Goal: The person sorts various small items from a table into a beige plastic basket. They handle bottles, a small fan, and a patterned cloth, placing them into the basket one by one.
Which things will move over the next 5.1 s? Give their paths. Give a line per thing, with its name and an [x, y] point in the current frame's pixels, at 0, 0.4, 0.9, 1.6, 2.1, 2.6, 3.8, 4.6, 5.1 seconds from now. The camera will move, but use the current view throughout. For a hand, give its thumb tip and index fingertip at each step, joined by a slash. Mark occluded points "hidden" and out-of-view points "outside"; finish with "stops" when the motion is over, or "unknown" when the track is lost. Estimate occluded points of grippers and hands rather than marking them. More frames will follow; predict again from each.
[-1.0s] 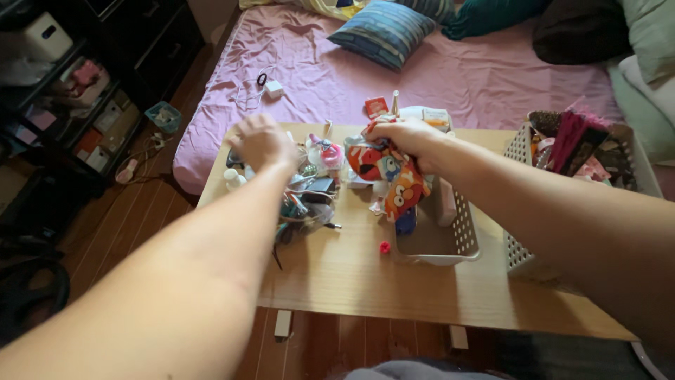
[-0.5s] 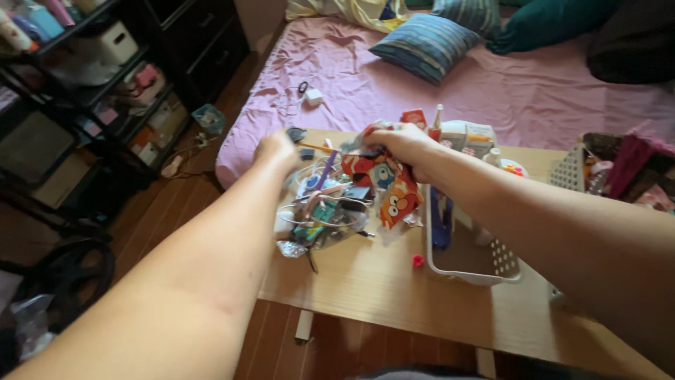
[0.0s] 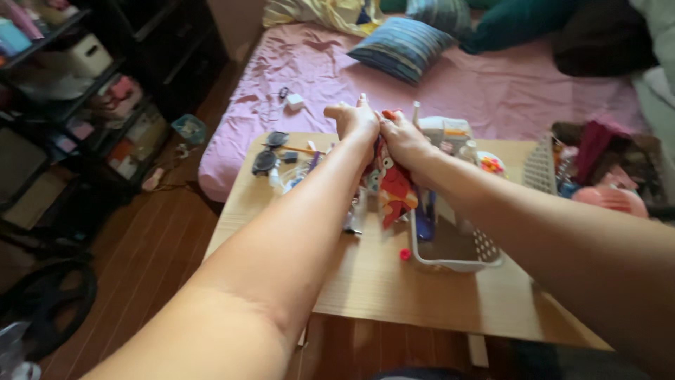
red cartoon-patterned cloth: [392, 185] [448, 163] [474, 179] [485, 165] [486, 169] [545, 146] [494, 209] [443, 161] [408, 140]
small white bottle with teal label: hidden hidden hidden [457, 145] [465, 137] [475, 127] hidden hidden [452, 174]
small black case: [344, 188] [344, 188] [344, 188] [344, 188] [344, 188] [344, 188] [344, 188] [357, 165] [367, 147]
left hand: [361, 95]/[341, 109] [410, 79]/[422, 107] [448, 87]/[421, 100] [460, 140]/[454, 158] [487, 90]/[468, 70] [455, 77]/[467, 119] [435, 168]/[427, 170] [363, 209]/[329, 173] [390, 130]/[374, 151]
right hand: [378, 116]/[372, 114] [437, 87]/[423, 83] [451, 98]/[447, 101] [477, 91]/[463, 97] [465, 94]/[465, 95] [492, 88]/[486, 78] [449, 172]/[438, 157] [391, 132]/[386, 112] [383, 72]/[380, 70]

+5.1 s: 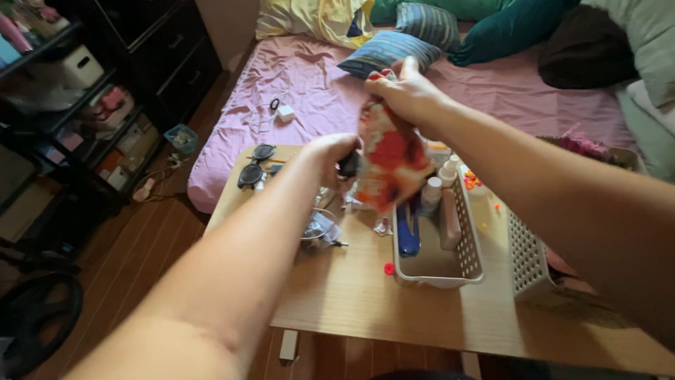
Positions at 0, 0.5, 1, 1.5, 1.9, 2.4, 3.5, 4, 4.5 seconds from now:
red cartoon-patterned cloth: [389, 156] [389, 216] [380, 256] [368, 210] [381, 249] stops
small black case: [349, 164] [349, 202] [348, 246] [348, 246] [348, 246] [348, 246] hidden hidden hidden
bundle of pale cables: [303, 208] [303, 208] [303, 208] [310, 201] [304, 175] [313, 186] [451, 194] [451, 224] [448, 228]
left hand: [374, 145]/[359, 165] [349, 134]/[360, 174] [302, 188]/[286, 196] [289, 210]/[277, 217] [307, 159]/[304, 169] [310, 165]/[309, 169] [444, 137]/[458, 167] [459, 213]/[451, 218] [442, 222]/[432, 218]
right hand: [364, 89]/[361, 87] [367, 146]/[361, 160] [344, 216]/[359, 198] [349, 160]/[368, 150] [344, 199]/[349, 180] [344, 158]/[343, 158] [433, 180]/[426, 181] [443, 214]/[462, 197] [435, 236]/[448, 229]

